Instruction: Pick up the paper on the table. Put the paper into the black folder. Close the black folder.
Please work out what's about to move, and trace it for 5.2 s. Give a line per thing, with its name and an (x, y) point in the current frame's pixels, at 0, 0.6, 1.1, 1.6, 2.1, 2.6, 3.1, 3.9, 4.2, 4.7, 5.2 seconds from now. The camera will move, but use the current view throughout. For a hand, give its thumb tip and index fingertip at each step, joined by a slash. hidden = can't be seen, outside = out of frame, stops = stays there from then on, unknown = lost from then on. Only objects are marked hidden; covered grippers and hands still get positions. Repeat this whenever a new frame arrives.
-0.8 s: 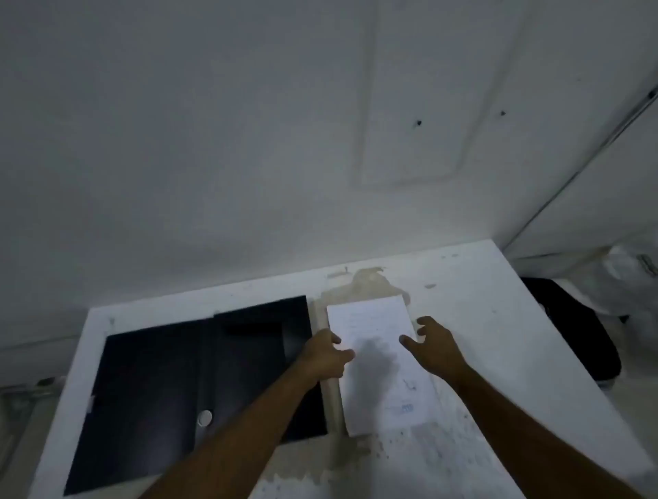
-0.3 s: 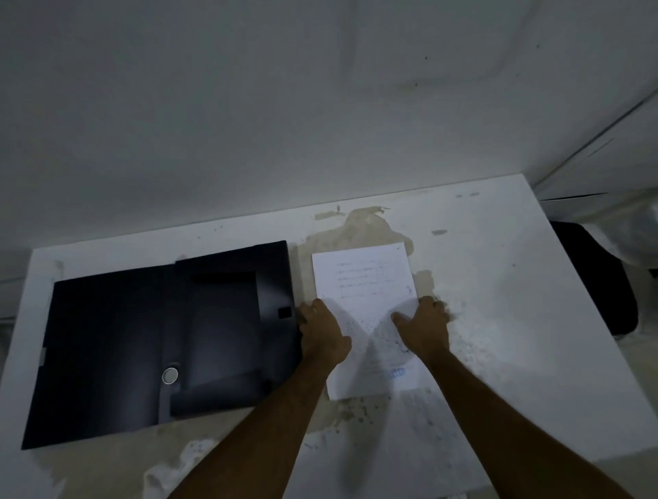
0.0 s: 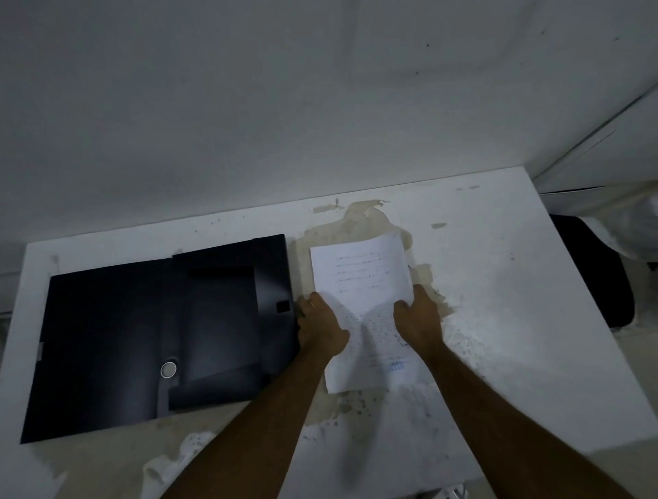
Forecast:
white handwritten paper: (364, 311) (322, 293) (127, 328) (107, 340) (126, 342) (187, 330) (225, 320) (220, 320) (220, 320) (220, 320) hidden
black folder: (168, 335) (168, 335) (168, 335) (168, 335) (168, 335) (168, 335) (168, 335) (168, 335) (165, 334) (111, 349) (231, 320)
left hand: (352, 331)/(316, 297) (286, 288)/(288, 272) (76, 330)/(80, 309) (67, 338)/(72, 324) (85, 349)/(92, 332) (150, 330)/(152, 317) (204, 322)/(204, 310) (121, 352)/(38, 353) (108, 350)/(26, 360) (17, 327)/(16, 318) (284, 333)/(269, 305)
right hand: (399, 302)/(403, 296) (366, 277)/(360, 263) (260, 331)/(277, 297) (261, 342)/(284, 301) (260, 343)/(283, 301) (261, 344)/(282, 301) (259, 344)/(285, 299) (261, 343)/(288, 299) (263, 343)/(289, 299) (257, 344)/(286, 300) (288, 302)/(272, 315)

